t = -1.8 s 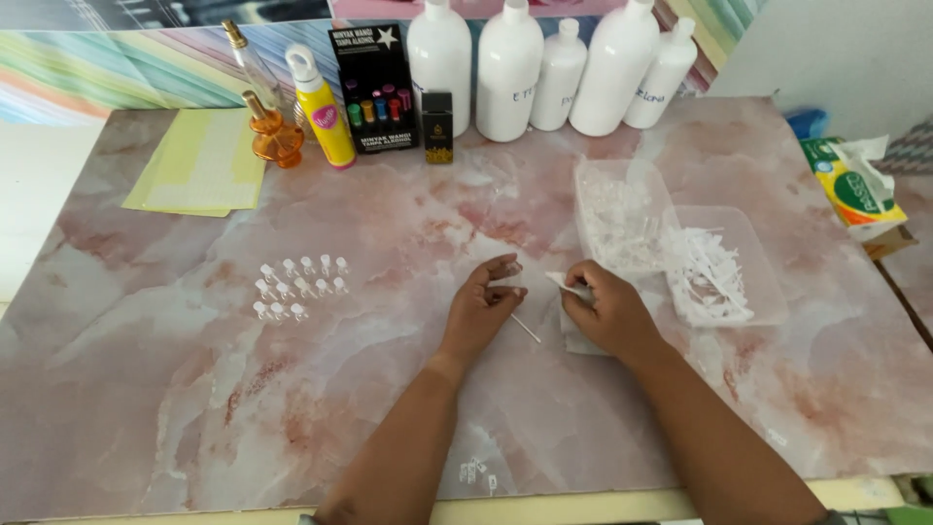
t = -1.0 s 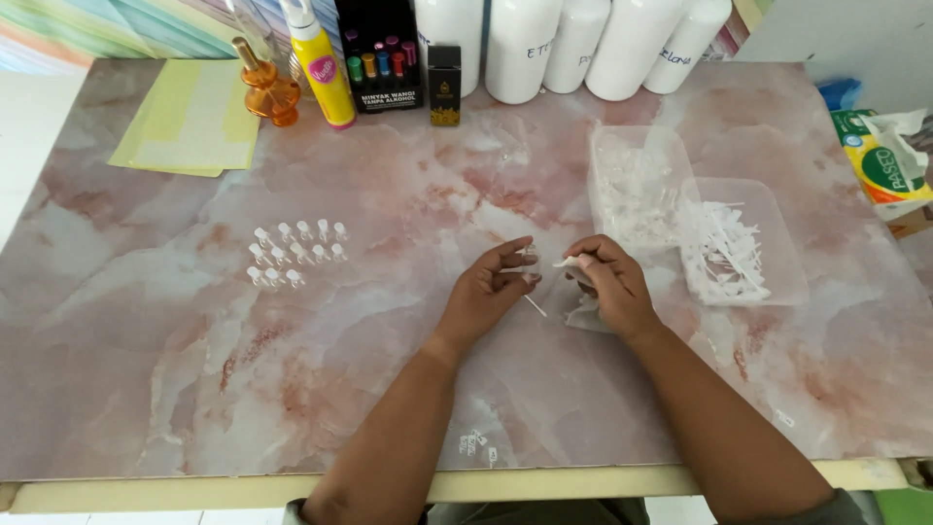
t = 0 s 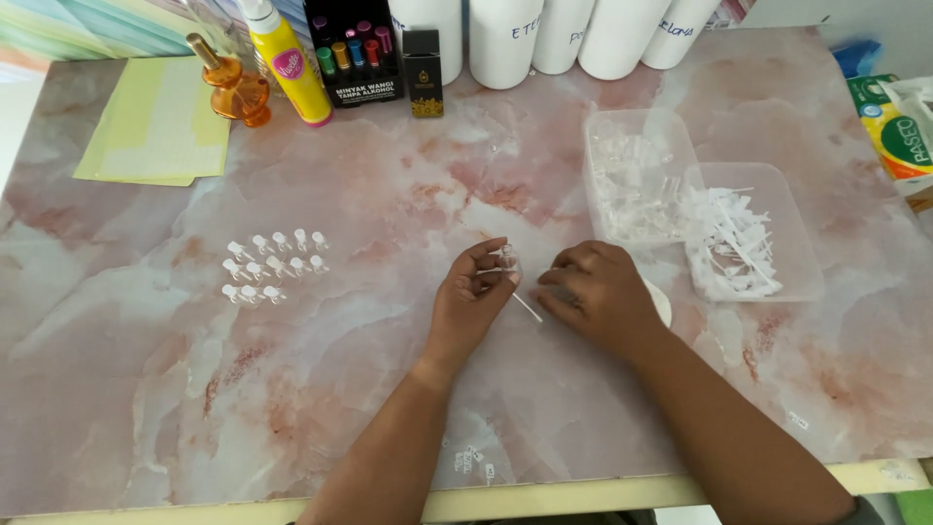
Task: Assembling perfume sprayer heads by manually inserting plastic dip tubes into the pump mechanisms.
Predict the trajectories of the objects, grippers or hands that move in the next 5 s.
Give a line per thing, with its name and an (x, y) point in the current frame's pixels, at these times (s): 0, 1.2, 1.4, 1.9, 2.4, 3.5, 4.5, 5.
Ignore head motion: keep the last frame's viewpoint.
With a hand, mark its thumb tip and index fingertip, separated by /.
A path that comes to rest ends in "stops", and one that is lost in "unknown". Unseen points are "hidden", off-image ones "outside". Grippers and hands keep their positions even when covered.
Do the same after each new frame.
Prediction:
white cotton swab: (526, 306) (574, 263) (564, 270) (554, 272) (547, 277) (552, 283) (543, 272) (545, 278)
small clear vial: (509, 261) (542, 289) (541, 288) (529, 285) (531, 287) (536, 286) (527, 278) (529, 280)
left hand: (516, 277)/(503, 243) (539, 312)/(539, 260) (536, 310)/(533, 256) (530, 299)/(524, 254) (541, 306)/(535, 271) (526, 291)/(520, 272) stops
right hand: (536, 286)/(544, 279) (564, 269)/(575, 256) (558, 277)/(565, 263) (559, 267)/(559, 261) (574, 266)/(571, 261) (561, 277)/(557, 280) (561, 265)/(554, 269) (565, 270)/(558, 276)

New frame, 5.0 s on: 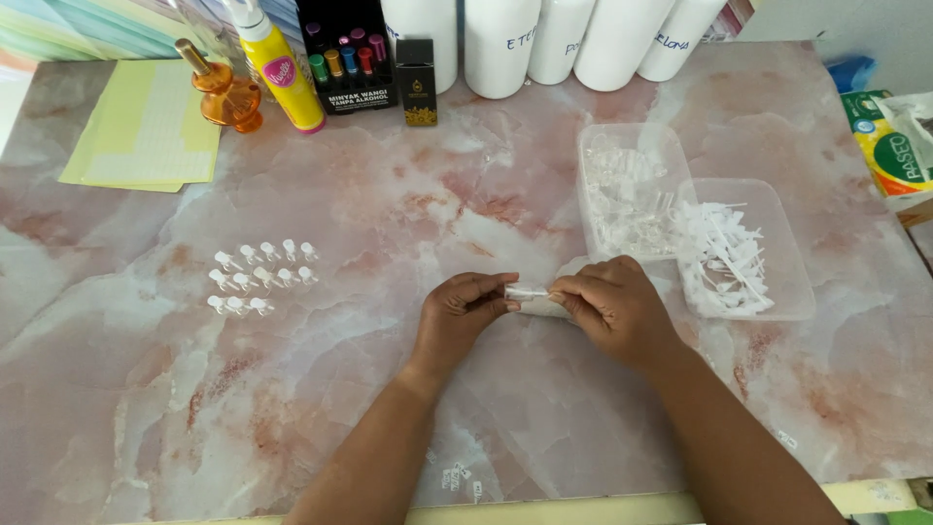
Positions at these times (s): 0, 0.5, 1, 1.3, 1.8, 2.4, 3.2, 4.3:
left hand: (517, 299)/(512, 278) (519, 305)/(514, 282) (528, 310)/(524, 288) (520, 306)/(519, 282) (504, 285)/(516, 310) (519, 299)/(517, 285) (517, 301)/(512, 273) (518, 306)/(516, 283)

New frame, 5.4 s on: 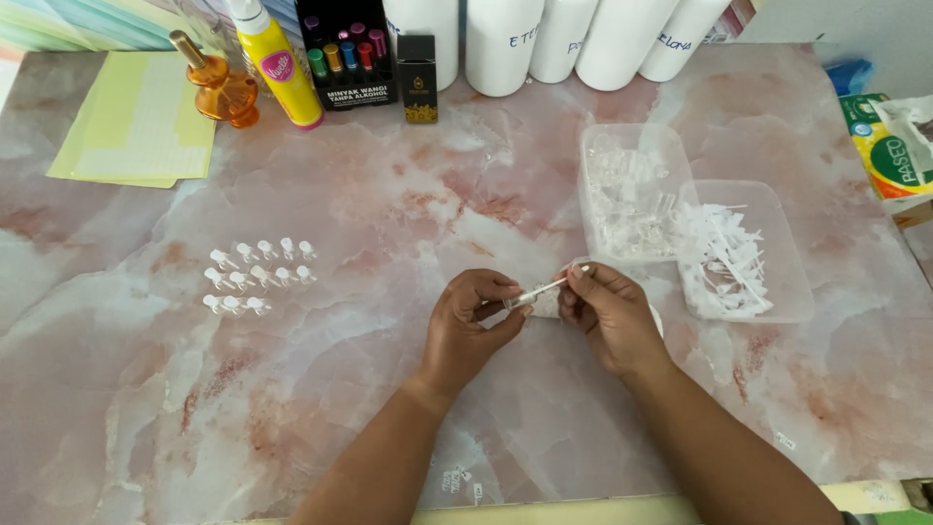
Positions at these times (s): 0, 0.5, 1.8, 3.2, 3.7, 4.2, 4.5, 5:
left hand: (526, 310)/(516, 292) (534, 314)/(528, 298) (527, 309)/(513, 277) (531, 313)/(529, 284) (541, 328)/(532, 279) (527, 308)/(519, 266) (537, 322)/(534, 287) (527, 307)/(529, 305)
right hand: (568, 266)/(561, 279) (552, 279)/(561, 278) (569, 269)/(571, 282) (577, 267)/(572, 275) (564, 274)/(560, 283) stops

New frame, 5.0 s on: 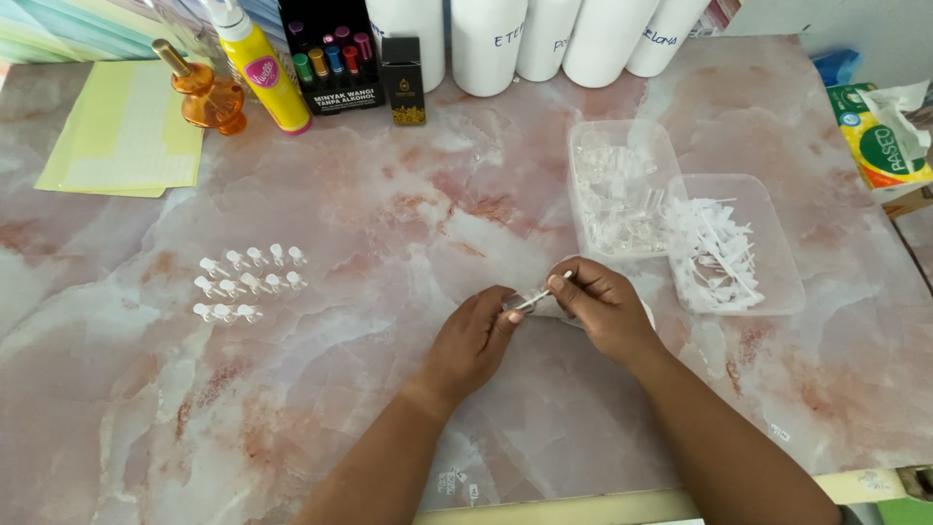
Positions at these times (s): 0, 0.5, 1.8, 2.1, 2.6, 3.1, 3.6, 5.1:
white cotton swab: (544, 293) (541, 294) (526, 294) (521, 297) (529, 338) (530, 332) (534, 338) (514, 290)
small clear vial: (518, 303) (520, 303) (518, 303) hidden hidden hidden hidden (466, 283)
left hand: (517, 307)/(520, 305) (499, 288)/(508, 333) (504, 307)/(527, 301) (497, 331)/(451, 298) (533, 466)/(515, 468) (541, 445)/(551, 436) (524, 297)/(507, 305) (444, 266)/(468, 277)
right hand: (553, 279)/(546, 293) (551, 278)/(544, 288) (537, 287)/(535, 289) (536, 294)/(532, 300) (546, 332)/(538, 334) (539, 335)/(540, 324) (490, 400)/(470, 399) (527, 296)/(521, 285)

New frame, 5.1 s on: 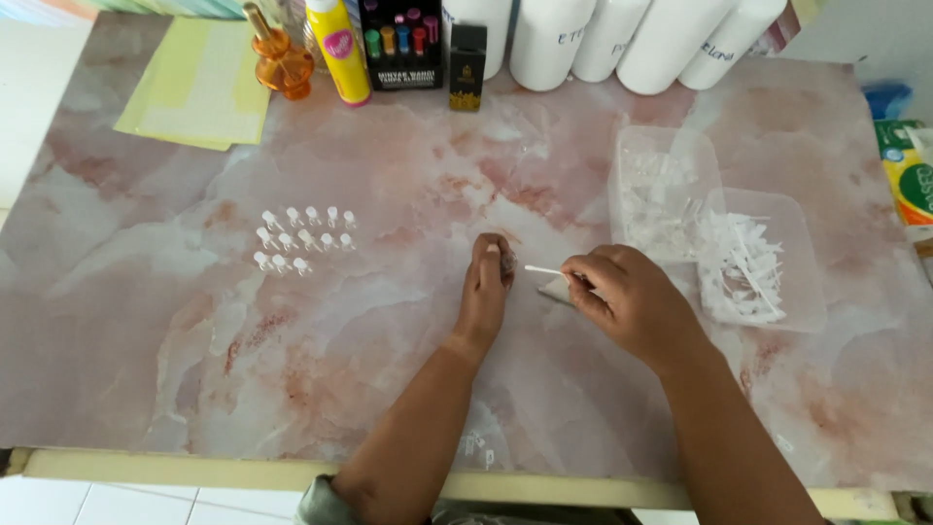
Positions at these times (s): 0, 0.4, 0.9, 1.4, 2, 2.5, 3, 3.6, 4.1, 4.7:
white cotton swab: (555, 273) (556, 267) (564, 261) (585, 274) (617, 261) (609, 276) (587, 263) (599, 269) (593, 273) (582, 273)
small clear vial: (507, 262) (531, 269) (547, 262) (555, 278) (586, 276) (573, 280) (567, 273) (571, 279) (570, 282) (564, 282)
left hand: (490, 244)/(509, 258) (517, 258)/(529, 264) (549, 272)/(551, 249) (567, 292)/(559, 254) (520, 255)/(539, 269) (533, 256)/(552, 257) (568, 287)/(559, 259) (568, 293)/(569, 266) (570, 296)/(571, 266) (564, 292)/(564, 264)
right hand: (567, 279)/(563, 269) (569, 265)/(567, 262) (585, 263)/(577, 255) (589, 277)/(586, 264) (606, 260)/(614, 260) (596, 278)/(603, 274) (598, 264)/(596, 247) (600, 261)/(604, 258) (599, 265)/(606, 269) (587, 260)/(584, 268)

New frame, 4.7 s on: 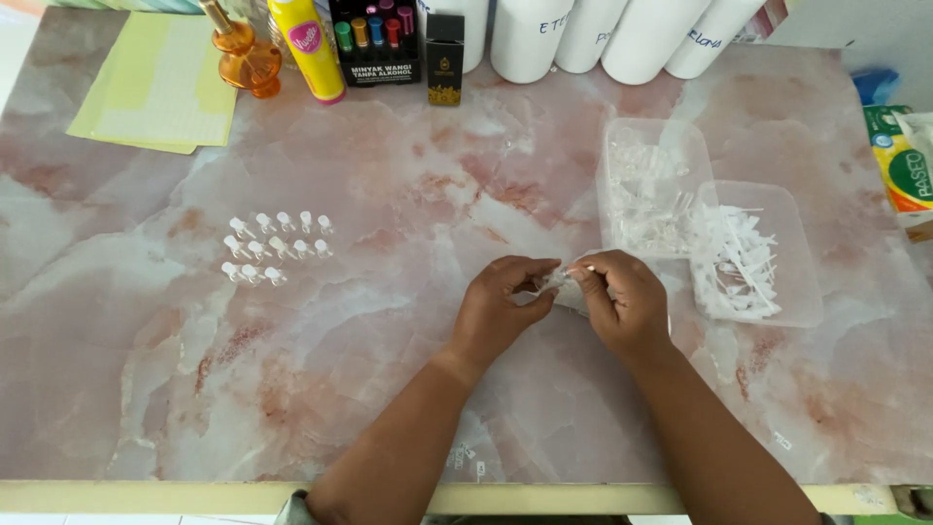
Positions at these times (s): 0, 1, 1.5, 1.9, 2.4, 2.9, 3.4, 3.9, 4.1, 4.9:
white cotton swab: (571, 273) (567, 276) (571, 275) (574, 272) (579, 276) (579, 270) (593, 260) (583, 263) stops
left hand: (553, 292)/(552, 263) (551, 290)/(549, 263) (559, 287)/(563, 260) (562, 285)/(564, 263) (546, 279)/(556, 294) (558, 287)/(564, 255) (555, 285)/(550, 236) (566, 289)/(557, 260) (557, 284)/(546, 245) (552, 277)/(551, 256)
right hand: (576, 259)/(573, 268) (569, 264)/(573, 274) (574, 267)/(573, 268) (589, 262)/(582, 268) (582, 266)/(576, 281) (582, 263)/(576, 269) (604, 252)/(593, 253) (591, 256)/(584, 260) (591, 260)/(588, 275) (589, 258)/(586, 268)

